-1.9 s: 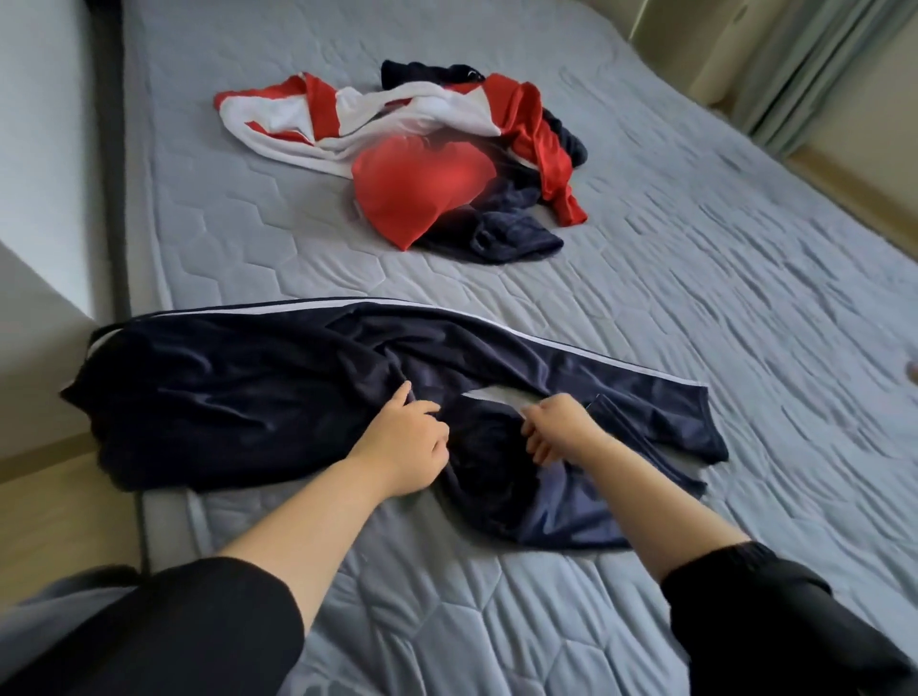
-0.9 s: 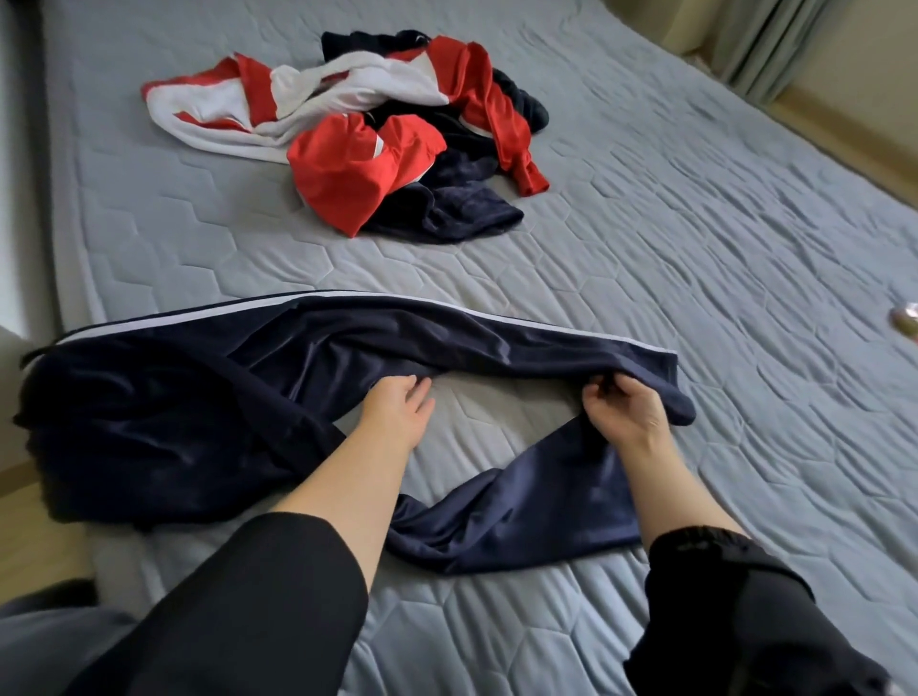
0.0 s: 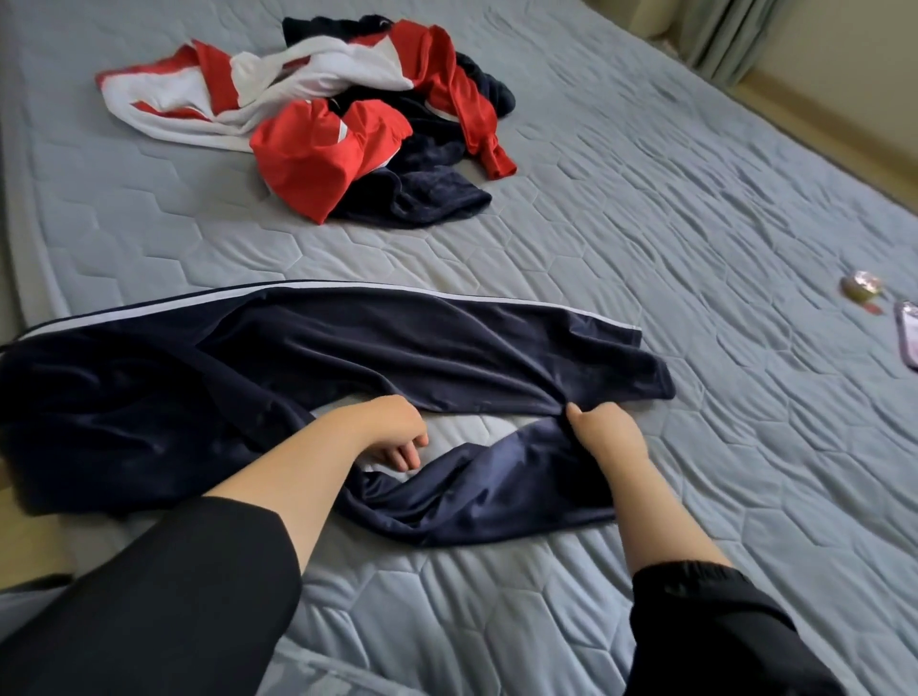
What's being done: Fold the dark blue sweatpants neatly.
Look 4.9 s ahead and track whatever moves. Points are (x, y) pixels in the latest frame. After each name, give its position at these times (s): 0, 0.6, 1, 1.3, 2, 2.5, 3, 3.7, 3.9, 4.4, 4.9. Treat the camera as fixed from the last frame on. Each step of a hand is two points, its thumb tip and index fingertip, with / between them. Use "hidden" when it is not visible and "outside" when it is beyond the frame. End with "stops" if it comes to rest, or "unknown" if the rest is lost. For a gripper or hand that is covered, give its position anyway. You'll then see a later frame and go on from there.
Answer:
dark blue sweatpants with white stripes: (308, 359) (325, 358) (318, 363) (328, 361) (323, 361) (331, 367) (315, 364) (325, 359) (319, 356) (326, 330) (324, 349)
left hand: (417, 439)/(417, 459) (407, 368)/(410, 373) (415, 410)/(416, 409) (407, 399)/(408, 426) (318, 437)/(330, 445) (328, 451)/(325, 382) (284, 444)/(316, 378) (357, 415)/(398, 379) (351, 410)/(387, 392) (364, 346)/(363, 357) (329, 409)/(345, 405)
right hand: (570, 403)/(592, 422) (627, 343)/(639, 364) (676, 319)/(680, 326) (497, 352)/(503, 319) (423, 465)/(410, 459) (414, 426)/(428, 383) (536, 331)/(532, 312) (605, 340)/(591, 327) (667, 322)/(688, 330) (568, 325)/(557, 342) (590, 379)/(594, 369)

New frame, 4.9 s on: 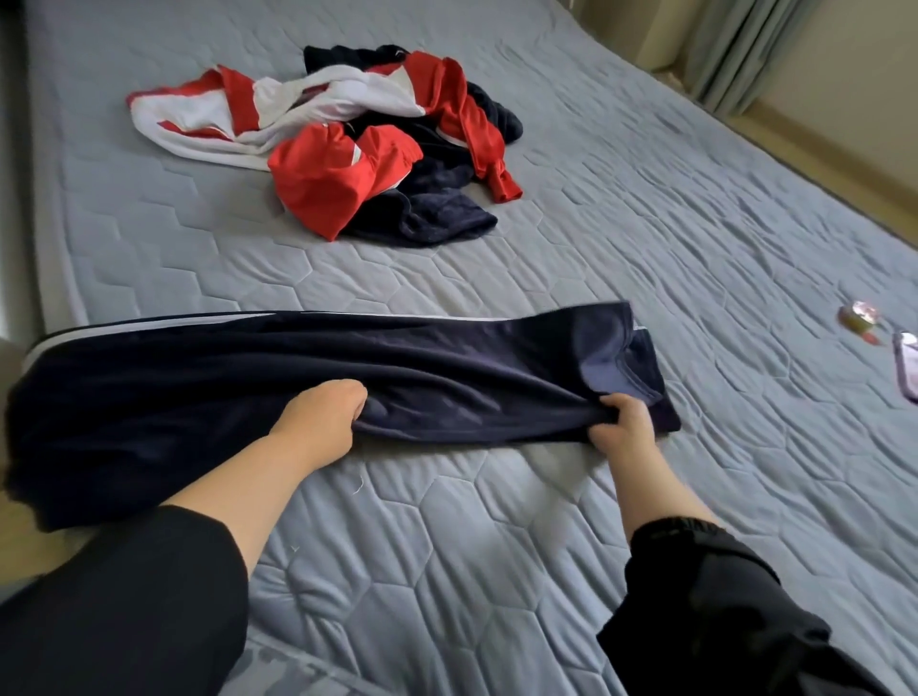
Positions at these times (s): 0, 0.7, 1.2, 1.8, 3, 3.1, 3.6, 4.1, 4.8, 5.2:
dark blue sweatpants with white stripes: (330, 362) (330, 366) (323, 370) (317, 382) (307, 382) (315, 365) (319, 362) (320, 372) (252, 301) (218, 280)
left hand: (332, 421)/(347, 417) (349, 429)/(346, 429) (397, 393)/(397, 357) (236, 356)/(236, 334) (259, 352)/(262, 343) (314, 395)/(301, 388) (237, 400)/(261, 379) (203, 422)/(241, 393) outside outside
right hand: (588, 400)/(593, 390) (596, 387)/(634, 349) (649, 346)/(662, 362) (366, 331)/(369, 323) (346, 342)/(351, 312) (350, 367)/(355, 353) (388, 402)/(377, 386) (424, 407)/(413, 391) (435, 228)/(432, 230) (479, 159)/(469, 154)

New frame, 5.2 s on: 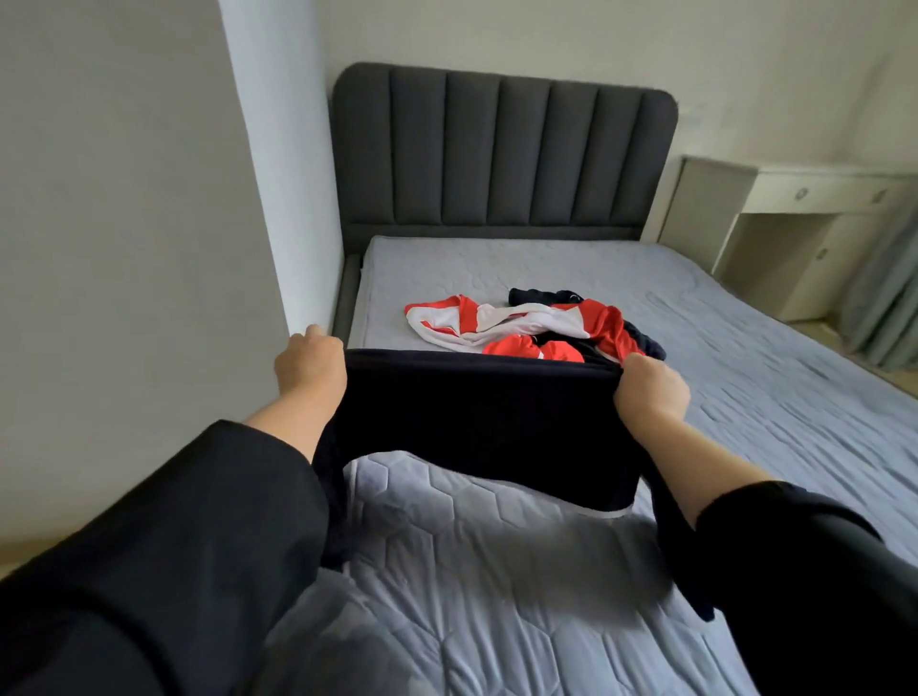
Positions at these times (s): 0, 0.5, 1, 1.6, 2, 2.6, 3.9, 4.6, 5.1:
dark blue sweatpants with white stripes: (480, 416) (508, 395) (483, 366) (472, 461) (473, 458) (497, 472) (526, 498) (520, 495) (521, 504)
left hand: (310, 366)/(323, 363) (344, 343)/(362, 332) (389, 351)/(397, 324) (521, 549)/(516, 489) (522, 505)/(533, 505) (538, 521)/(552, 518) (535, 566)/(566, 535) (567, 578)/(566, 543) (460, 530)/(463, 498)
right hand: (640, 379)/(633, 375) (669, 372)/(663, 367) (669, 397)/(672, 364) (592, 509)/(588, 469) (621, 511)/(631, 510) (727, 525)/(740, 514) (824, 633)/(894, 634) (711, 550)/(731, 525) (552, 522)/(563, 492)

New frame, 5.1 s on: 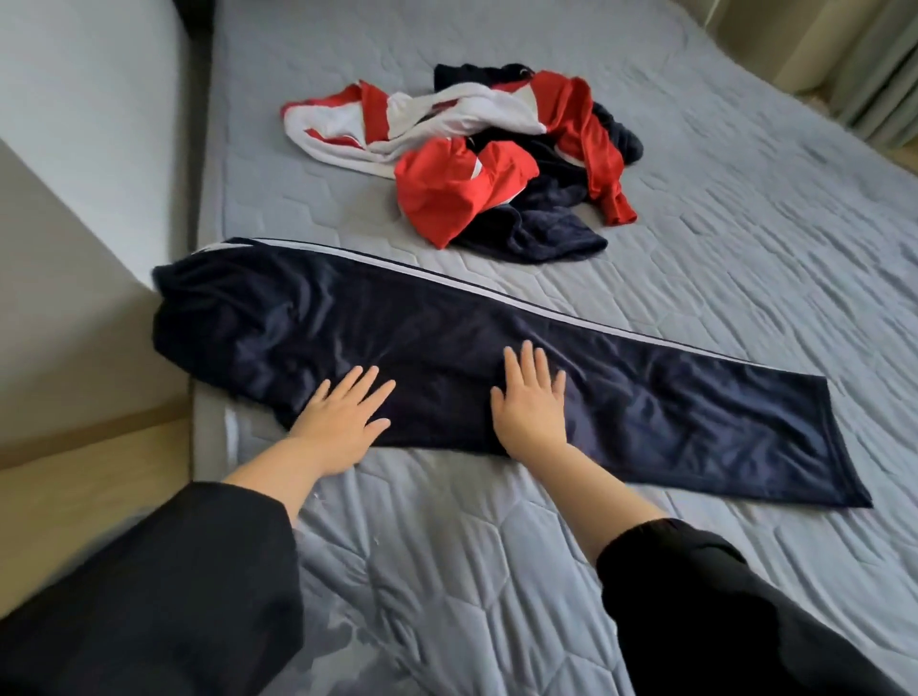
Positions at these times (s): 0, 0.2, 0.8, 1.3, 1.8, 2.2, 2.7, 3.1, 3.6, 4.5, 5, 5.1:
dark blue sweatpants with white stripes: (459, 373) (440, 362) (436, 346) (413, 342) (410, 338) (422, 380) (406, 377) (422, 380) (400, 373) (438, 376) (469, 367) (472, 369)
left hand: (384, 415)/(386, 375) (309, 388)/(302, 360) (226, 354)/(194, 341) (180, 301)/(180, 315) (167, 287)/(146, 266) (340, 359)/(355, 351) (288, 344)/(306, 364) (273, 352)/(281, 366) (273, 390)/(278, 398) (299, 340)/(284, 318) (314, 353)/(309, 350) (311, 359)/(310, 348)
right hand: (498, 388)/(512, 350) (483, 401)/(499, 367) (316, 347)/(335, 312) (318, 358)/(338, 321) (317, 340)/(335, 314) (457, 292)/(431, 314) (382, 321)/(379, 324) (378, 267)/(402, 259) (355, 236)/(378, 246) (428, 323)/(439, 317) (401, 361)/(427, 323) (411, 357)/(448, 324)

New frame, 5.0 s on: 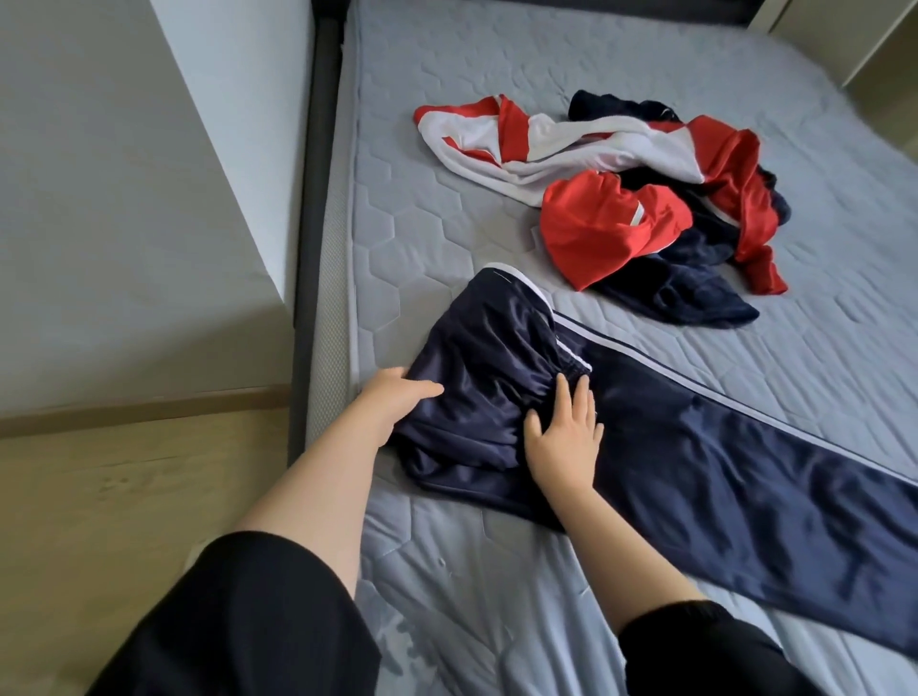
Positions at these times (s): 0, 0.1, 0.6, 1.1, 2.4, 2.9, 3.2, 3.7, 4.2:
dark blue sweatpants with white stripes: (617, 438) (624, 442) (548, 418) (531, 412) (498, 411) (504, 411) (483, 378) (599, 452) (594, 441)
left hand: (444, 388)/(433, 381) (440, 394)/(437, 380) (415, 348)/(412, 319) (514, 385)/(516, 325) (373, 385)/(365, 395) (420, 387)/(409, 368) (430, 351)/(421, 323) (655, 438)/(644, 365) (523, 446)/(509, 430)
right hand: (531, 412)/(562, 374) (545, 411)/(589, 380) (489, 388)/(518, 372) (553, 372)/(530, 381) (521, 406)/(558, 358) (508, 438)/(530, 398) (459, 414)/(475, 379) (693, 404)/(661, 409) (652, 430)/(671, 443)

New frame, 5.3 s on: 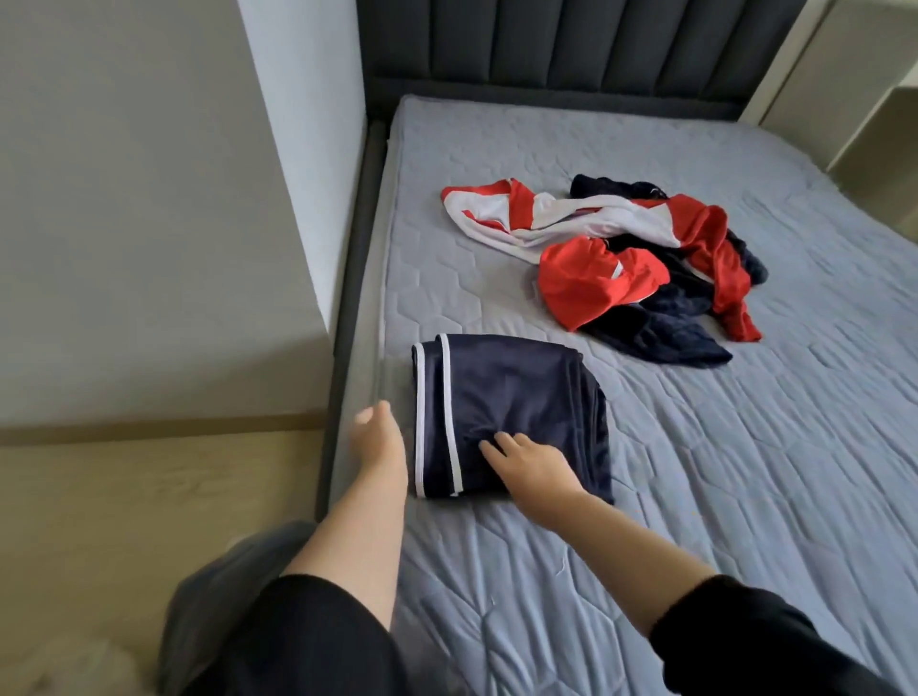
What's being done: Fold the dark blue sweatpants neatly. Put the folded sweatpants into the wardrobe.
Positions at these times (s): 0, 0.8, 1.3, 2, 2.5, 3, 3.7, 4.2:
dark blue sweatpants with white stripes: (509, 409) (508, 419) (509, 431) (313, 350) outside outside hidden hidden
left hand: (380, 407)/(383, 409) (456, 430)/(400, 398) (488, 460)/(472, 458) (257, 363)/(241, 341) outside outside unknown
right hand: (520, 476)/(485, 433) (580, 429)/(607, 427) (540, 458)/(557, 456) (361, 379)/(365, 377) outside outside unknown

